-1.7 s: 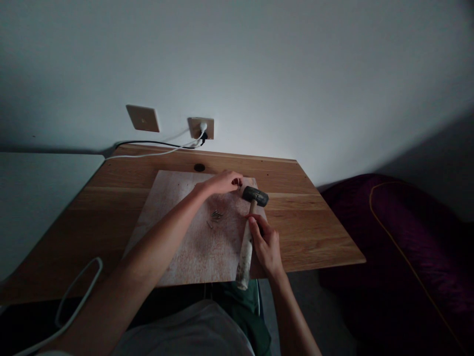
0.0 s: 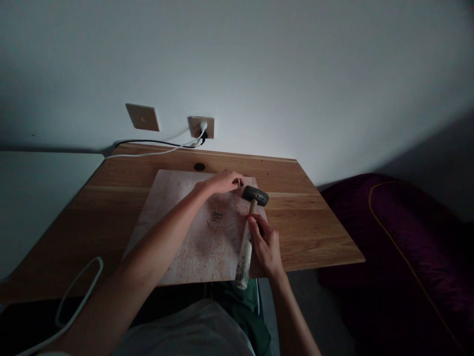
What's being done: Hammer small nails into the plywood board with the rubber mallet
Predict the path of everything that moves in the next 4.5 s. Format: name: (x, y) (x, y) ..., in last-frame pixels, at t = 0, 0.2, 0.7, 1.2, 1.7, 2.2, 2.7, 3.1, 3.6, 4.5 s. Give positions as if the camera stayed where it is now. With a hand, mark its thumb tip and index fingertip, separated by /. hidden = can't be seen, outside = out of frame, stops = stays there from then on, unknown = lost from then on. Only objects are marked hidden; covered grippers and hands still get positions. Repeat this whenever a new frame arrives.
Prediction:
rubber mallet with black head and pale handle: (250, 229) (249, 229) (251, 229) (260, 227) (269, 225) (274, 228) (266, 233) (265, 235) stops

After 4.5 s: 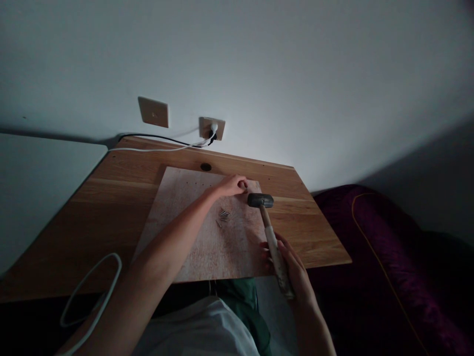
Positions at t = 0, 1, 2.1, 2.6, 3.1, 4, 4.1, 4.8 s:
right hand: (278, 240)/(270, 233) (278, 240)/(275, 231) (281, 240)/(279, 231) (279, 241)/(278, 232) (278, 240)/(281, 230) (272, 245)/(276, 232) (272, 247)/(277, 233) (281, 252)/(276, 249)

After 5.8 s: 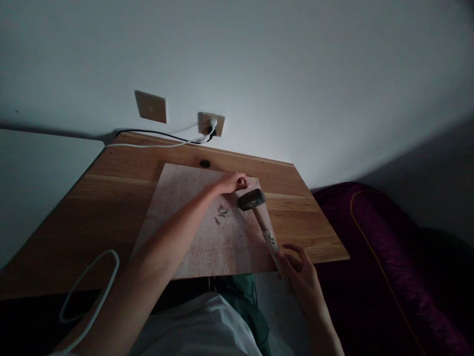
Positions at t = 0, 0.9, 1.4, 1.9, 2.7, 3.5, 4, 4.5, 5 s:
rubber mallet with black head and pale handle: (268, 234) (265, 236) (265, 236) (274, 235) (272, 236) (271, 236) (271, 235) (269, 212) (273, 230)
right hand: (278, 251)/(283, 248) (270, 258)/(274, 246) (272, 257)/(276, 246) (280, 251)/(278, 244) (278, 252)/(278, 244) (279, 252)/(277, 244) (278, 246)/(266, 242) (265, 223)/(265, 222) (273, 242)/(271, 254)

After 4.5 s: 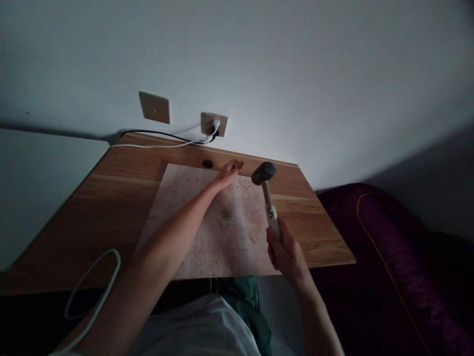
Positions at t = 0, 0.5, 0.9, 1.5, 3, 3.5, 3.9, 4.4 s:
rubber mallet with black head and pale handle: (272, 214) (276, 232) (277, 238) stops
small metal nail: hidden hidden hidden (226, 209) (238, 184) stops
right hand: (268, 225)/(268, 224) (276, 245)/(273, 257) (270, 249)/(270, 258) (270, 250)/(271, 263) (271, 250)/(269, 256) (271, 250)/(270, 256) (271, 251)/(267, 252) (270, 251)/(270, 258)

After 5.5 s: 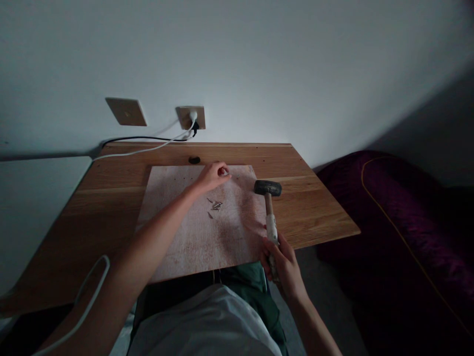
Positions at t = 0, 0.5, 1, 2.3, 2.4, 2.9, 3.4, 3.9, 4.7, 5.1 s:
rubber mallet with black head and pale handle: (271, 223) (271, 223) (271, 224) (271, 223) (271, 223) (270, 224) (259, 200) (248, 199) (251, 206) (254, 219)
small metal nail: (230, 175) (228, 174) (228, 174) (230, 175) (229, 175) (229, 175) (226, 167) (224, 169) (224, 167) (222, 185)
left hand: (229, 177)/(227, 174) (228, 176)/(227, 176) (228, 176)/(228, 176) (230, 177)/(226, 176) (230, 176)/(226, 176) (229, 176)/(226, 177) (224, 163)/(226, 167) (222, 170)/(227, 169) (219, 168)/(224, 166) (217, 189)/(220, 189)
right hand: (263, 236)/(266, 243) (263, 237)/(266, 245) (263, 236)/(268, 248) (263, 236)/(268, 248) (263, 236)/(268, 248) (263, 237)/(267, 247) (250, 218)/(252, 214) (243, 215)/(249, 201) (247, 224)/(251, 208) (253, 239)/(254, 223)

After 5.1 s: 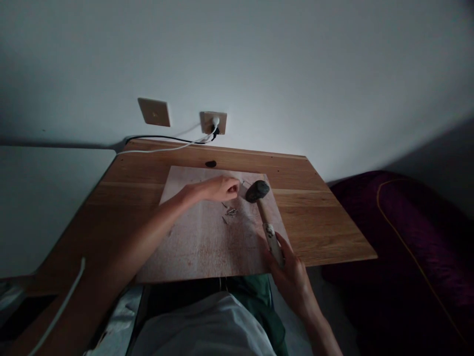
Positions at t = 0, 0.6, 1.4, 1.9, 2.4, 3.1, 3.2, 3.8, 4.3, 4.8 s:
small metal nail: (238, 191) (235, 180) (234, 175) (230, 179) (230, 178) (231, 179) stops
left hand: (232, 194)/(235, 195) (230, 186)/(233, 186) (227, 178)/(233, 177) (229, 182)/(230, 181) (228, 179)/(228, 180) (230, 180)/(228, 179) (230, 180)/(229, 179) (231, 180)/(229, 179) (231, 181)/(229, 179) (232, 180)/(233, 180)

